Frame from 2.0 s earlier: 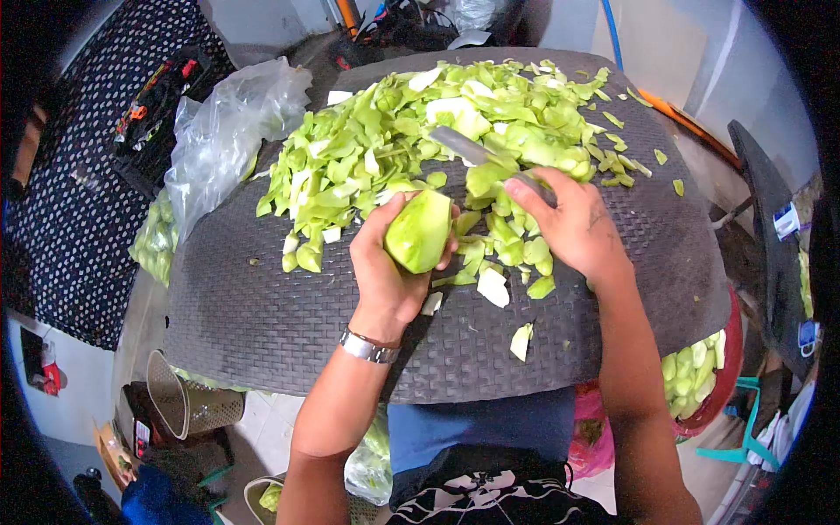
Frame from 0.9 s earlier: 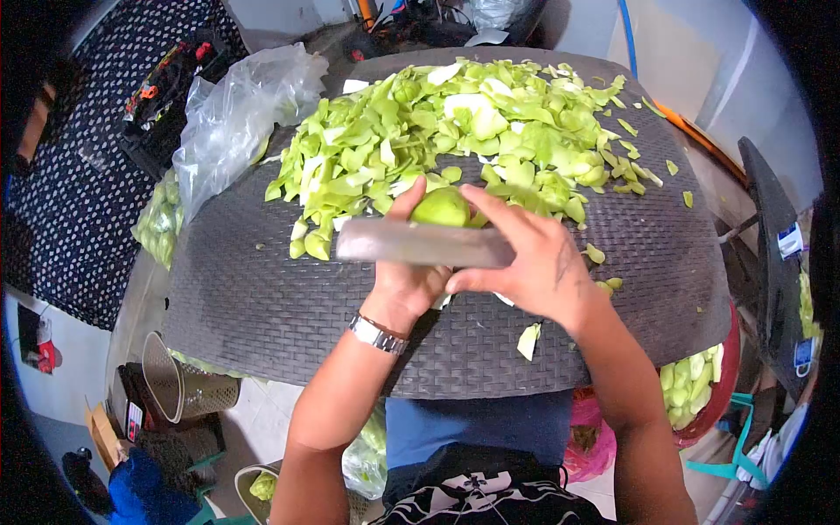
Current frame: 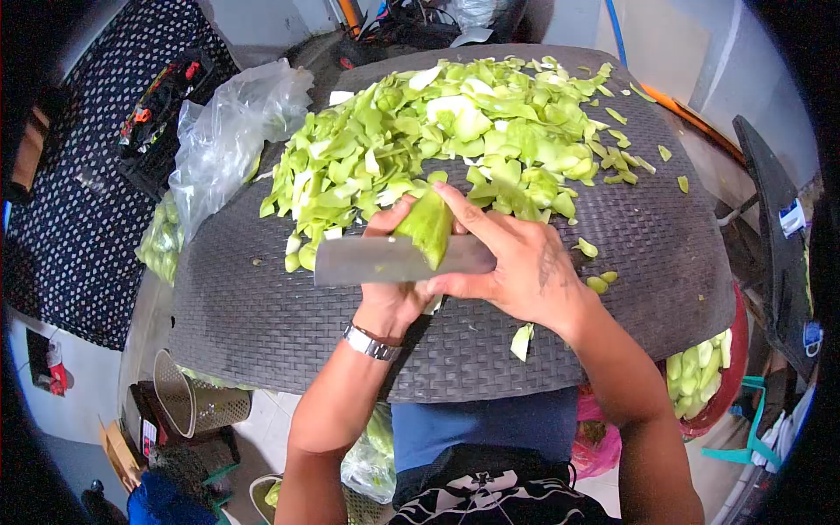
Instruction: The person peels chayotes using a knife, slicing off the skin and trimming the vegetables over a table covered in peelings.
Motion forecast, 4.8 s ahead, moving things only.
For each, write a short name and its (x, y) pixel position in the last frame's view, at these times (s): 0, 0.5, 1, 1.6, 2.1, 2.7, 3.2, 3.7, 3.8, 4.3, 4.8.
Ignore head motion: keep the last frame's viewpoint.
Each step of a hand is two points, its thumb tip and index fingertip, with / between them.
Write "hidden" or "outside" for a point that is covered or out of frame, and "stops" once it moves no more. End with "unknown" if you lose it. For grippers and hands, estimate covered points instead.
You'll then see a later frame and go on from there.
large knife with black handle: (436, 260) (431, 262) (444, 227) (459, 189) (477, 189) (432, 265) (428, 253) (424, 252) (426, 241) (432, 250) (420, 269)
green chayote: (423, 228) (427, 226) (426, 247) (426, 227) (424, 224) (424, 220) (424, 220) (432, 221) (433, 236) (427, 217) (423, 225)
left hand: (385, 202)/(432, 197) (403, 201)/(438, 197) (387, 207)/(421, 203) (393, 185)/(448, 189) (399, 192)/(433, 192) (389, 193)/(443, 200) (396, 200)/(437, 195) (394, 205)/(419, 191) (389, 208)/(425, 196) (393, 194)/(434, 194) (391, 210)/(441, 201)
right hand: (437, 289)/(449, 184) (442, 295)/(452, 191) (452, 255)/(461, 194) (469, 213)/(513, 235) (506, 178)/(533, 227) (436, 301)/(453, 210) (433, 295)/(440, 191) (437, 290)/(447, 179) (441, 281)/(452, 181) (438, 275)/(468, 186) (424, 305)/(439, 193)

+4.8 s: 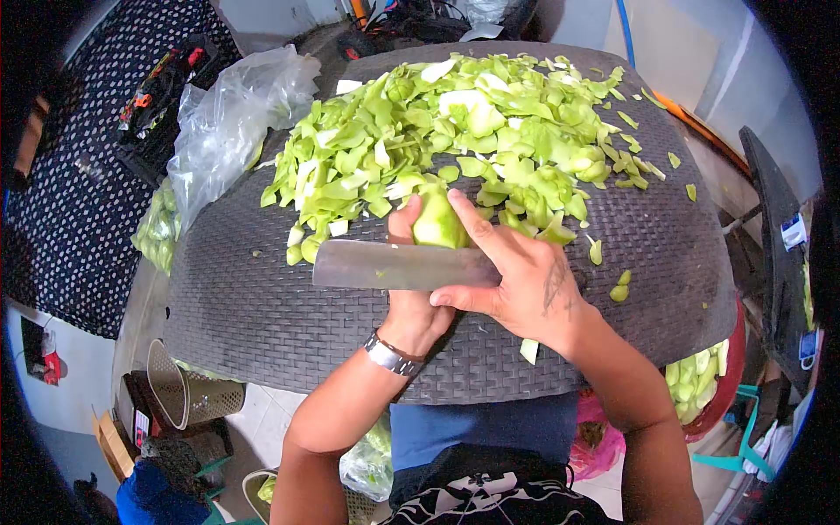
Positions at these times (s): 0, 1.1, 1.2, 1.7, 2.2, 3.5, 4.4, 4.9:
large knife with black handle: (436, 268) (482, 179) (471, 189) (495, 173) (503, 181) (448, 260) (482, 190) (518, 179)
green chayote: (438, 222) (458, 247) (451, 243) (445, 244) (449, 230) (444, 223) (451, 239) (440, 223)
left hand: (405, 205)/(457, 197) (421, 203)/(477, 207) (418, 199)/(473, 206) (414, 200)/(469, 209) (417, 189)/(462, 200) (420, 195)/(461, 192) (427, 198)/(464, 205) (418, 182)/(447, 193)
right hand: (438, 306)/(459, 190) (490, 227)/(518, 176) (486, 235)/(521, 180) (505, 209)/(535, 176) (546, 174)/(564, 177) (450, 295)/(456, 191) (491, 226)/(517, 182) (540, 179)/(576, 231)

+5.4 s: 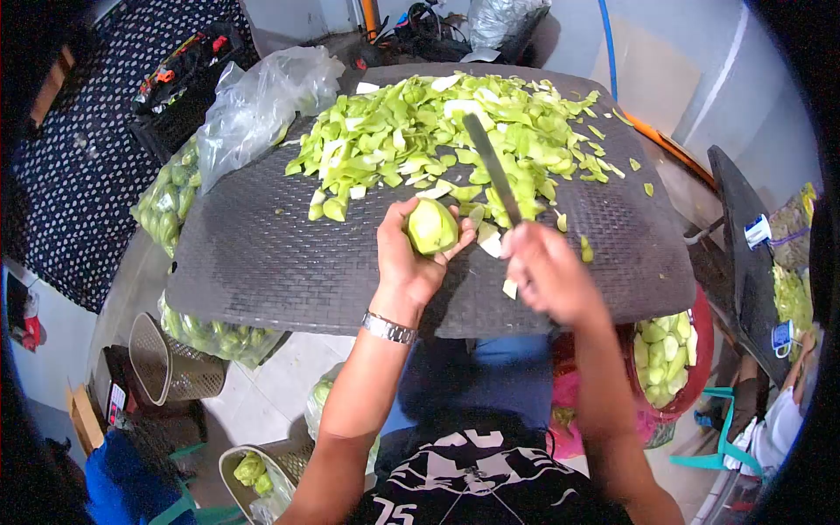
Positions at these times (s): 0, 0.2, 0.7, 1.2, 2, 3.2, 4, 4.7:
large knife with black handle: (504, 194) (477, 288) (484, 310) (477, 319) (472, 346) (493, 269) (494, 269) (554, 234)
green chayote: (432, 227) (452, 260) (463, 285) (463, 292) (470, 307) (478, 265) (478, 268) (424, 265)
left hand: (415, 197)/(440, 202) (430, 222)/(457, 225) (440, 243)/(462, 248) (440, 248)/(459, 259) (451, 253)/(465, 277) (466, 287)/(484, 254) (488, 286)/(493, 243) (415, 252)/(377, 249)
right hand: (510, 228)/(505, 252) (475, 305)/(482, 268) (488, 327)/(488, 284) (488, 339)/(484, 282) (481, 369)/(487, 291) (502, 287)/(509, 266) (504, 279)/(509, 267) (552, 247)/(539, 250)

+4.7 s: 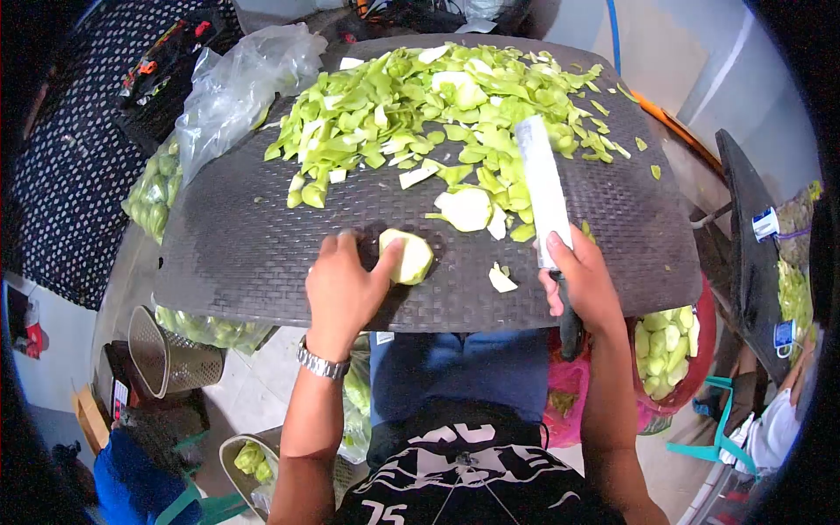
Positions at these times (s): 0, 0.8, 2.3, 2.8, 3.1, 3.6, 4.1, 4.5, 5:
large knife with black handle: (551, 223) (487, 311) (506, 281) (526, 238) (548, 212) (480, 365) (473, 365) (469, 360) (488, 361)
green chayote: (406, 256) (432, 290) (424, 324) (406, 317) (409, 318) (395, 307) (418, 313) (413, 310) (414, 324)
left hand: (395, 243)/(355, 239) (412, 262)/(439, 267) (391, 289)/(416, 289) (384, 280)/(414, 276) (387, 278)/(415, 278) (368, 263)/(393, 259) (387, 266)/(432, 267) (382, 273)/(429, 267) (400, 275)/(443, 288)
right hand: (549, 238)/(535, 240) (485, 349)/(491, 323) (527, 268)/(486, 281) (520, 243)/(519, 225) (535, 225)/(539, 205) (484, 390)/(489, 388) (471, 396)/(472, 387) (470, 395)/(478, 389) (502, 391)/(516, 381)

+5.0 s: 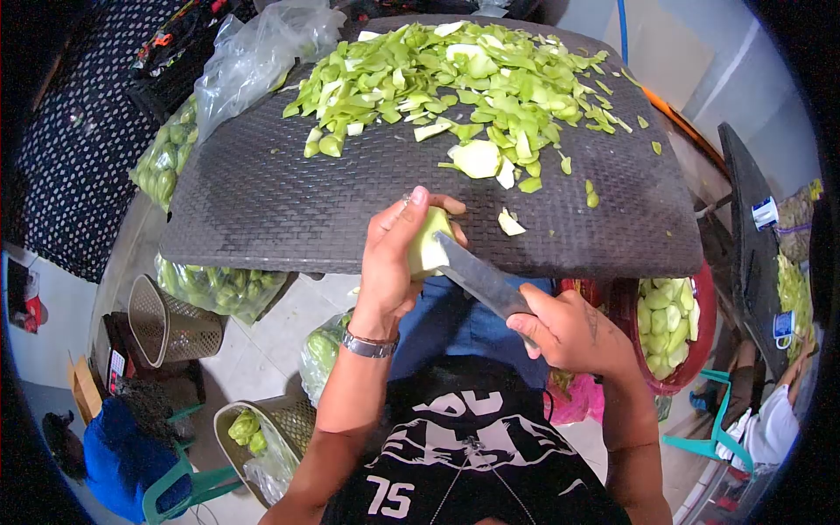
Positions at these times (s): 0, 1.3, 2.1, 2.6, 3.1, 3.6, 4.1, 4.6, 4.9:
large knife with black handle: (499, 293) (449, 291) (457, 285) (458, 278) (512, 212) (474, 259) (479, 262) (525, 219) (555, 205)
green chayote: (429, 241) (404, 229) (406, 225) (402, 219) (400, 185) (408, 194) (430, 200) stops
left hand: (420, 188)/(458, 210) (373, 201)/(397, 197) (381, 212)/(398, 194) (388, 208)/(388, 181) (376, 158)/(399, 147) (382, 160)/(414, 158) (398, 163)/(444, 166) (416, 170)/(439, 170) (421, 184)/(433, 173)
right hand: (514, 323)/(526, 315) (481, 333)/(481, 319) (477, 322)/(486, 309) (477, 309)/(481, 295) (515, 235)/(513, 244) (474, 280)/(485, 284) (477, 285)/(476, 291) (532, 202)/(517, 224) (556, 188)/(540, 199)

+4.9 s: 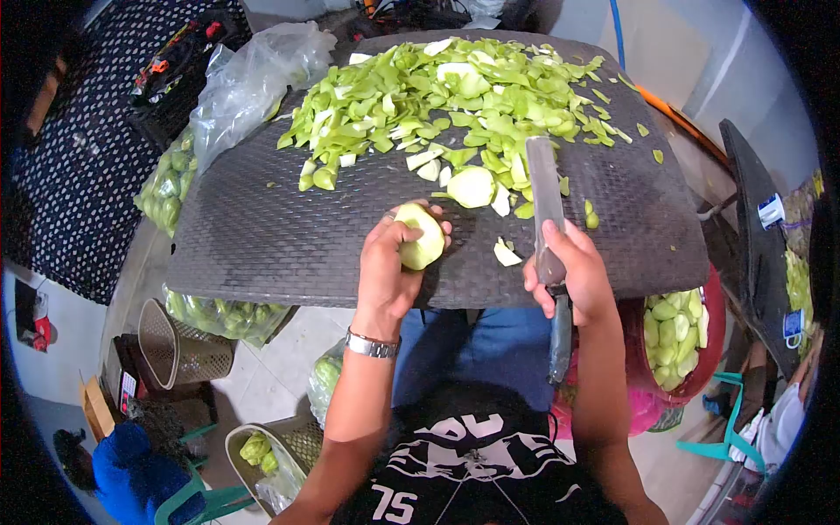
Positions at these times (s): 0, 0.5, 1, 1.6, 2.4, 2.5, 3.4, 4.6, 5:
large knife with black handle: (550, 236) (609, 264) (627, 278) (591, 256) (491, 315) (491, 311) (526, 226) (506, 324) (490, 326)
green chayote: (419, 236) (531, 379) hidden hidden hidden hidden hidden hidden hidden
peeled chayote half: (471, 186) (471, 186) (471, 186) (489, 195) (505, 270) (506, 271) (422, 287) (444, 285) (432, 274)
left hand: (412, 221)/(424, 208) (542, 391)/(547, 375) (572, 387)/(581, 372) (495, 212)/(484, 180) (499, 238)/(501, 267) (499, 241)/(503, 267) (403, 259)/(440, 250) (424, 226)/(482, 282) (382, 238)/(457, 247)
right hand: (550, 218)/(534, 230) (611, 260)/(595, 267) (628, 292)/(608, 293) (573, 285)/(593, 286) (481, 349)/(532, 249) (480, 341)/(529, 251) (544, 193)/(512, 228) (519, 351)/(520, 323) (498, 353)/(495, 327)

